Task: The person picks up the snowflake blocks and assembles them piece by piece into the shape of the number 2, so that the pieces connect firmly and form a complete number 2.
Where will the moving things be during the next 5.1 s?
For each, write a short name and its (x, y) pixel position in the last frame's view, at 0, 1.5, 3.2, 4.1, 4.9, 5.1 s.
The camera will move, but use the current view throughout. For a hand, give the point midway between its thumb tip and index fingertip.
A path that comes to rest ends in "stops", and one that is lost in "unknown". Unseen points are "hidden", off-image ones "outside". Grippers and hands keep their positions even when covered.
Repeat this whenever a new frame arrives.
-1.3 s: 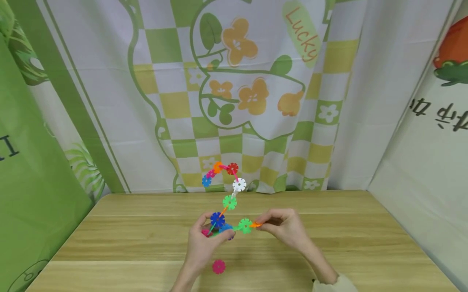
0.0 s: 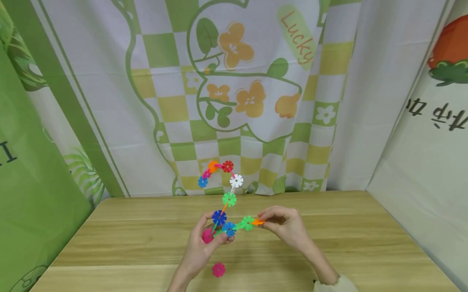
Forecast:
orange snowflake block: (257, 222) (256, 216) (255, 216) (252, 216) stops
purple snowflake block: (228, 238) (228, 238) (229, 238) (259, 219) (262, 213) (262, 212)
right hand: (262, 222) (238, 230) (234, 231) (262, 217) (265, 212) (265, 212)

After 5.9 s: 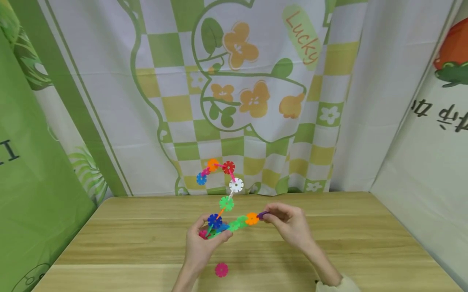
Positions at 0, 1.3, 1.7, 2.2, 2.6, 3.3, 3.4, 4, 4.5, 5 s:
purple snowflake block: (263, 215) (263, 213) (261, 212) (256, 208) stops
pink snowflake block: (222, 269) (222, 269) (222, 269) (222, 269) (222, 269) (220, 269) (220, 270) (222, 269) (241, 260) (261, 234)
left hand: (230, 227) (232, 225) (230, 223) (226, 220) (227, 219) (225, 218) (225, 218) (227, 220) stops
right hand: (266, 213) (265, 212) (267, 207) (256, 220) (233, 252) (222, 266) (223, 268) (226, 267) (244, 255) (263, 230)

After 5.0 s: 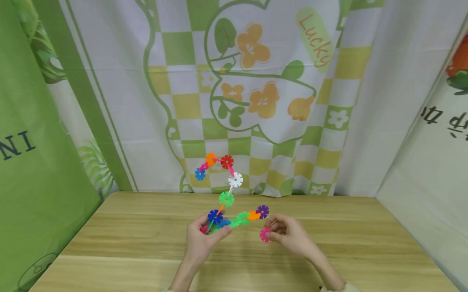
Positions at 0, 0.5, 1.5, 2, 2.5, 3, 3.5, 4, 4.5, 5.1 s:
multicolored snowflake block chain: (226, 199) (229, 200) (232, 202) (235, 204) (231, 201) (234, 202) (237, 206) (243, 213) (253, 224) (258, 242)
orange snowflake block: (253, 216) (255, 218) (257, 221) (258, 221) (258, 218) (261, 218) (264, 218) (266, 225) (274, 241) (281, 260)
purple snowflake block: (263, 211) (264, 214) (267, 219) (267, 217) (267, 213) (269, 214) (272, 213) (273, 219) (283, 235) (289, 253)
pink snowflake block: (265, 234) (278, 217) (280, 217) (279, 214) (277, 210) (280, 212) (283, 211) (284, 215) (294, 232) (301, 250)
left hand: (232, 221) (233, 222) (235, 224) (237, 226) (237, 223) (234, 215) (233, 218) (237, 225) (244, 234) (251, 255)
right hand: (267, 231) (281, 216) (281, 218) (279, 215) (276, 211) (276, 214) (278, 213) (282, 215) (292, 231) (299, 249)

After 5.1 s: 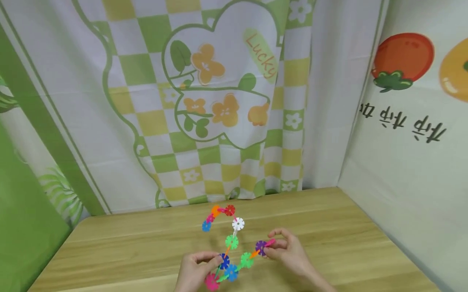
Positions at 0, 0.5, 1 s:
multicolored snowflake block chain: (232, 242) (237, 257) hidden
orange snowflake block: (254, 255) (259, 276) hidden
purple snowflake block: (261, 247) (267, 269) hidden
pink snowflake block: (271, 243) (276, 264) hidden
left hand: (226, 255) (230, 269) unknown
right hand: (269, 243) (274, 265) unknown

